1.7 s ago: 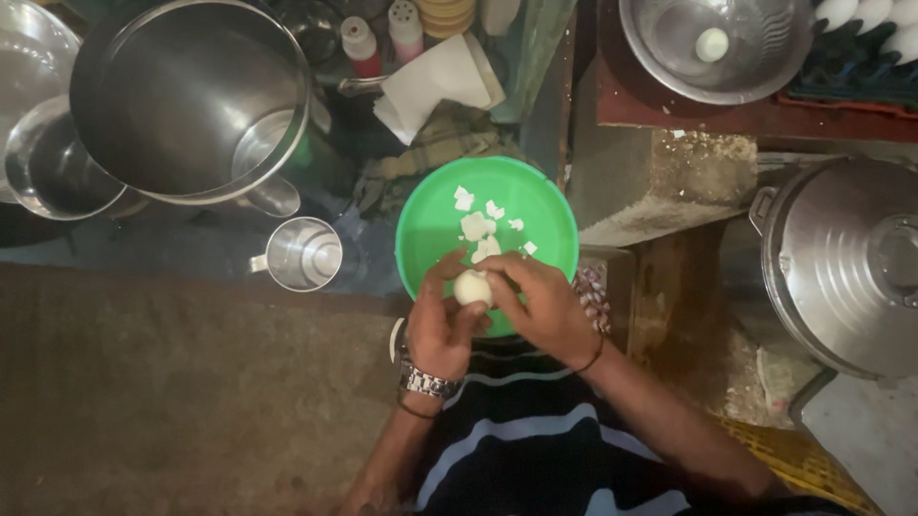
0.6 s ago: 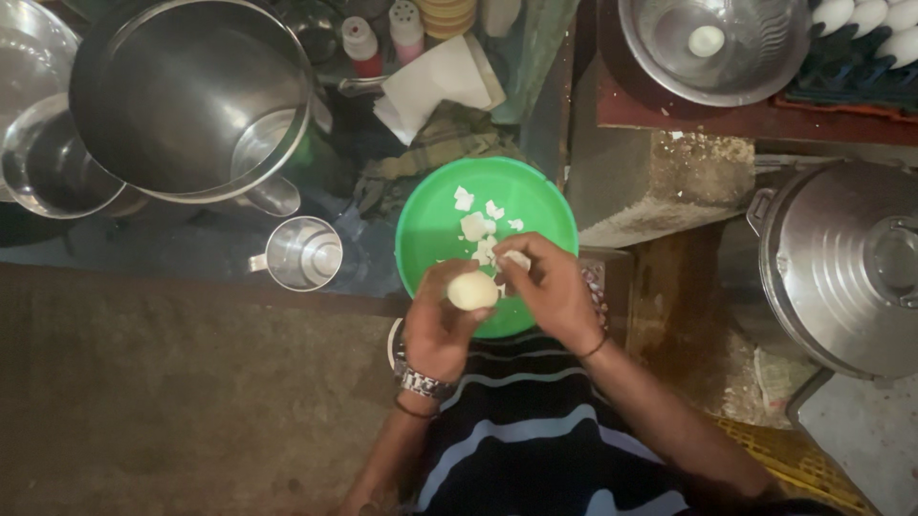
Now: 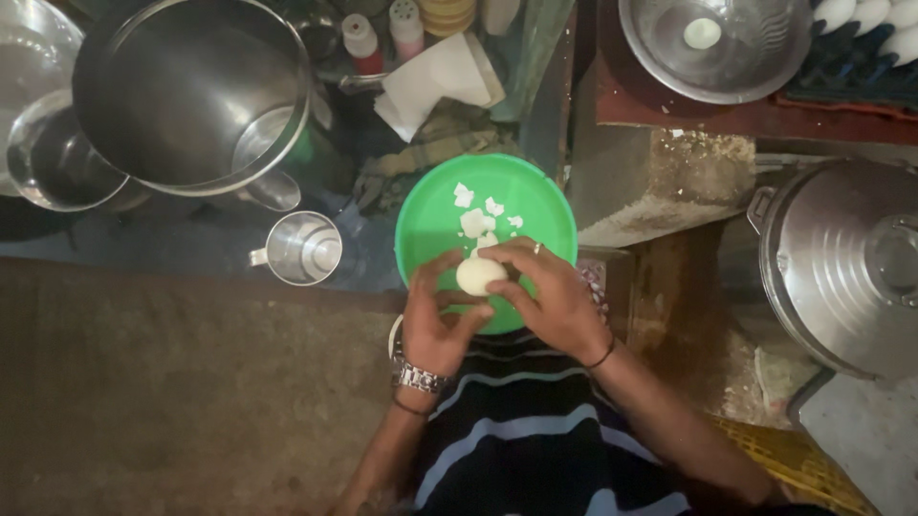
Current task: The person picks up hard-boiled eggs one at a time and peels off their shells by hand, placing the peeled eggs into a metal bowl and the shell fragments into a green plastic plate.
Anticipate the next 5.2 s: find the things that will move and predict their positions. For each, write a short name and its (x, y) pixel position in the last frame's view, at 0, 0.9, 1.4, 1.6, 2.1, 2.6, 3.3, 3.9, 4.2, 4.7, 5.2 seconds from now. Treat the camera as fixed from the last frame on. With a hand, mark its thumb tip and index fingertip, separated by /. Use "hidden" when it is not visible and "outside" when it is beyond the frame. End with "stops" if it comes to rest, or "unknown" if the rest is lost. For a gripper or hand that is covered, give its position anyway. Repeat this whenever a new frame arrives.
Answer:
white hard-boiled egg: (480, 275) (484, 286) (538, 264) (594, 227) (669, 2) stops
white hard-boiled egg: (904, 44) (904, 44) (904, 44) (904, 44) (904, 44) outside (841, 114) (658, 177) (500, 266) (481, 276) (480, 275)
left hand: (486, 311)/(455, 256) (469, 301)/(455, 256) (460, 297)/(434, 245) (459, 298)/(444, 264) (454, 299)/(444, 268) (451, 296)/(437, 259) (467, 280)/(458, 252) (475, 286)/(468, 260) (514, 298)/(485, 243) (502, 294)/(473, 254) (501, 296)/(471, 253)
right hand: (494, 286)/(483, 255) (476, 312)/(467, 260) (512, 283)/(507, 266) (543, 253)/(545, 241) (747, 55)/(750, 23) (909, 58)/outside (813, 132)/(843, 107) (652, 187)/(652, 170) (501, 268)/(499, 250) (495, 279)/(487, 244) (505, 267)/(487, 241)

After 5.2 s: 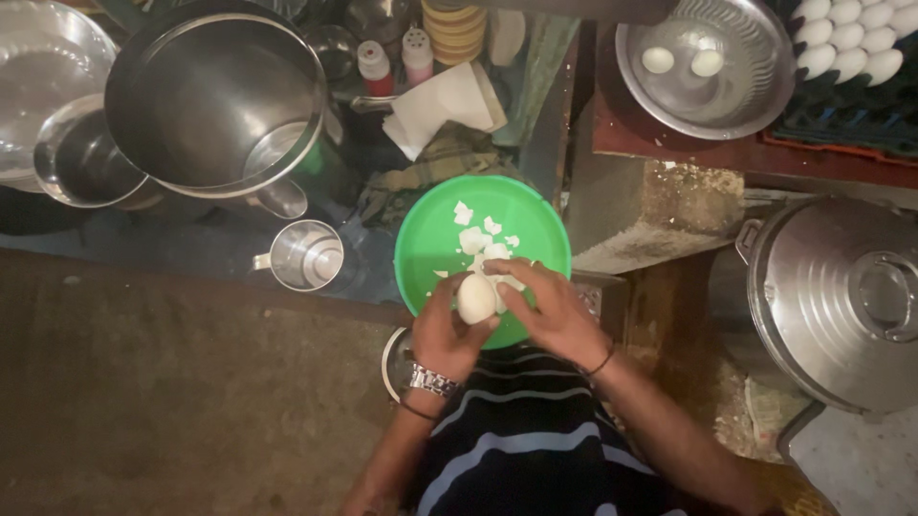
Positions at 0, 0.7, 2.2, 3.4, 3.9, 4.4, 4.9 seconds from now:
right hand: (502, 291)/(486, 265) (503, 285)/(486, 269) (494, 288)/(489, 284) (496, 287)/(478, 271) (506, 278)/(493, 264) (501, 282)/(489, 271) (494, 288)/(483, 273)

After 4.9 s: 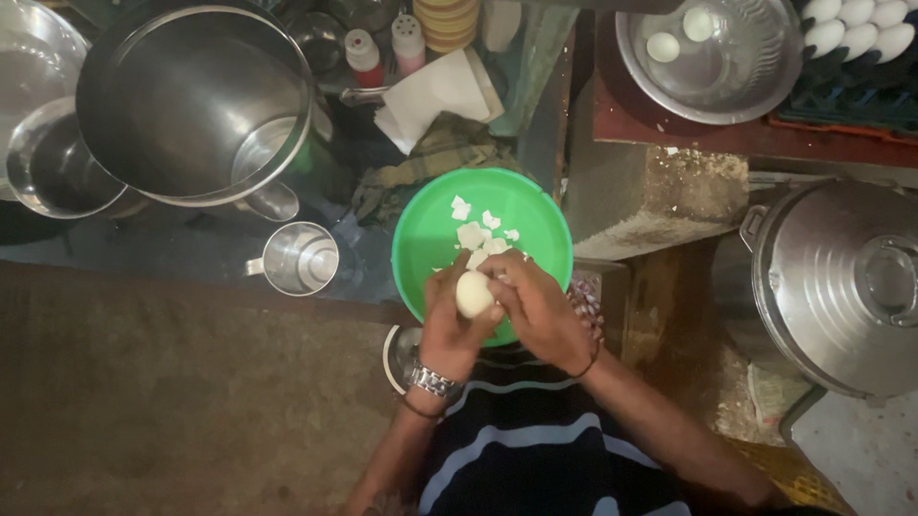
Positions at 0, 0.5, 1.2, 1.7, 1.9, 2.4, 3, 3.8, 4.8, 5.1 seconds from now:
white hard-boiled egg: (475, 294) (482, 296) (467, 299) (467, 295) (473, 294) (464, 289) (468, 295) (470, 302) (442, 304) (449, 296)
left hand: (496, 306)/(467, 254) (487, 310)/(464, 257) (489, 319)/(468, 273) (488, 318)/(464, 278) (491, 311)/(467, 280) (474, 306)/(448, 266) (476, 308)/(462, 272) (485, 319)/(469, 280) (437, 298)/(427, 285) (446, 299)/(435, 284)
right hand: (492, 281)/(481, 266) (502, 275)/(485, 261) (503, 274)/(503, 239) (500, 283)/(487, 279) (494, 284)/(486, 284) (513, 267)/(502, 267) (491, 290)/(488, 269) (491, 296)/(487, 282) (517, 292)/(515, 258) (519, 290)/(501, 250)

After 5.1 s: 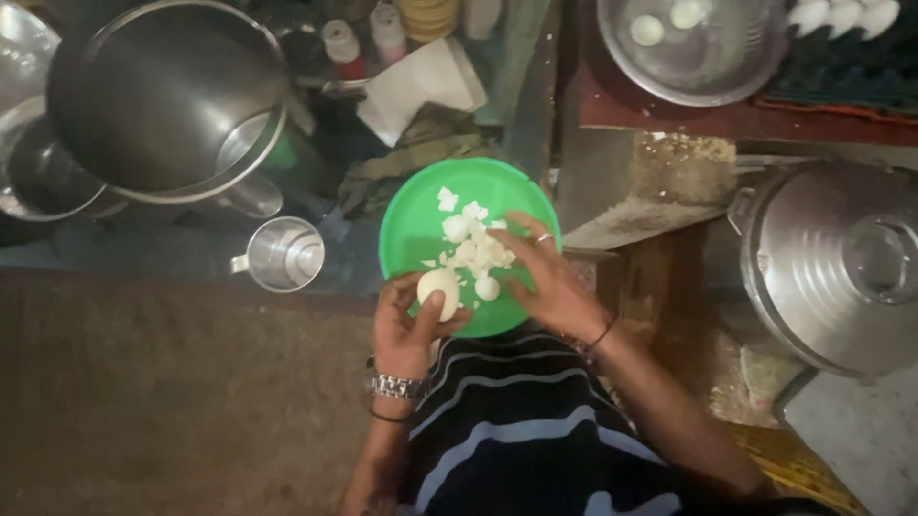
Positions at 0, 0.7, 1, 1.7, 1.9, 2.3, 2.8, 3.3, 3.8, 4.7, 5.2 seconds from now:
white hard-boiled egg: (438, 292) (709, 81) (692, 14) stops
white hard-boiled egg: (808, 17) (808, 17) (808, 17) (872, 19) (810, 116) (690, 187) (508, 269) (487, 285) stops
left hand: (434, 295)/(423, 280) (461, 305)/(455, 297) (450, 292)/(448, 284) (441, 297)/(442, 289) (451, 290)/(453, 282) (457, 290)/(458, 281) (510, 297)/(492, 255) (514, 293)/(486, 273) (503, 294)/(485, 270) (498, 296)/(478, 263) (506, 289)/(483, 264)
right hand: (507, 285)/(488, 244) (700, 93)/(700, 67) (808, 48)/(815, 27) (871, 25)/outside (790, 116)/(823, 94) (689, 195)/(691, 174) (511, 278)/(519, 253) (502, 282)/(495, 265) (501, 286)/(492, 266) (509, 286)/(496, 265) (510, 287)/(502, 261)

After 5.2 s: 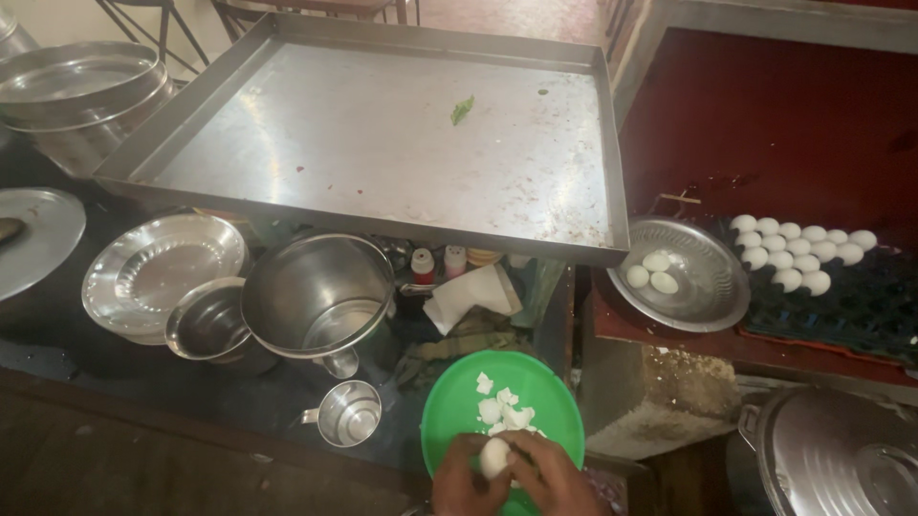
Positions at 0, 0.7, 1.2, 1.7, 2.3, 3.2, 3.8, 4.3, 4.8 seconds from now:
left hand: (510, 467)/(489, 439) (501, 476)/(493, 445) (501, 468)/(480, 445) (505, 474)/(474, 440) (507, 477)/(478, 445) (502, 477)/(490, 454) (490, 465)/(477, 430) stops
right hand: (512, 463)/(506, 437) (517, 459)/(502, 439) (502, 448)/(492, 436) (495, 453)/(487, 432) (499, 456)/(489, 434) (506, 447)/(501, 446) (492, 448)/(483, 427) (507, 441)/(499, 427) (503, 447)/(491, 422)

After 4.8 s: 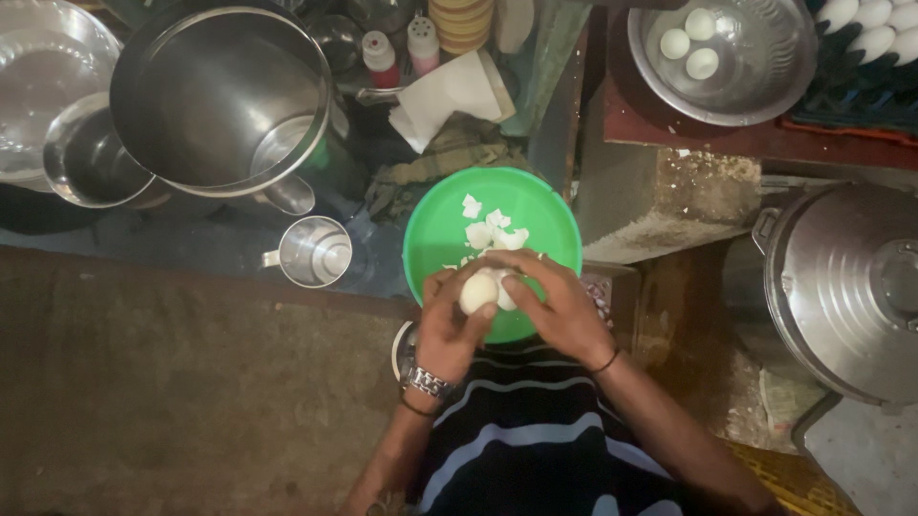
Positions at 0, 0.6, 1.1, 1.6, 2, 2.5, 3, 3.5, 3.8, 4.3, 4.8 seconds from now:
right hand: (503, 283)/(490, 258) (505, 278)/(500, 270) (509, 279)/(505, 253) (504, 281)/(490, 269) (506, 281)/(495, 270) (500, 290)/(486, 271) (504, 289)/(501, 271) (523, 275)/(508, 253) (506, 288)/(492, 268) (509, 285)/(492, 270) (515, 275)/(507, 253)

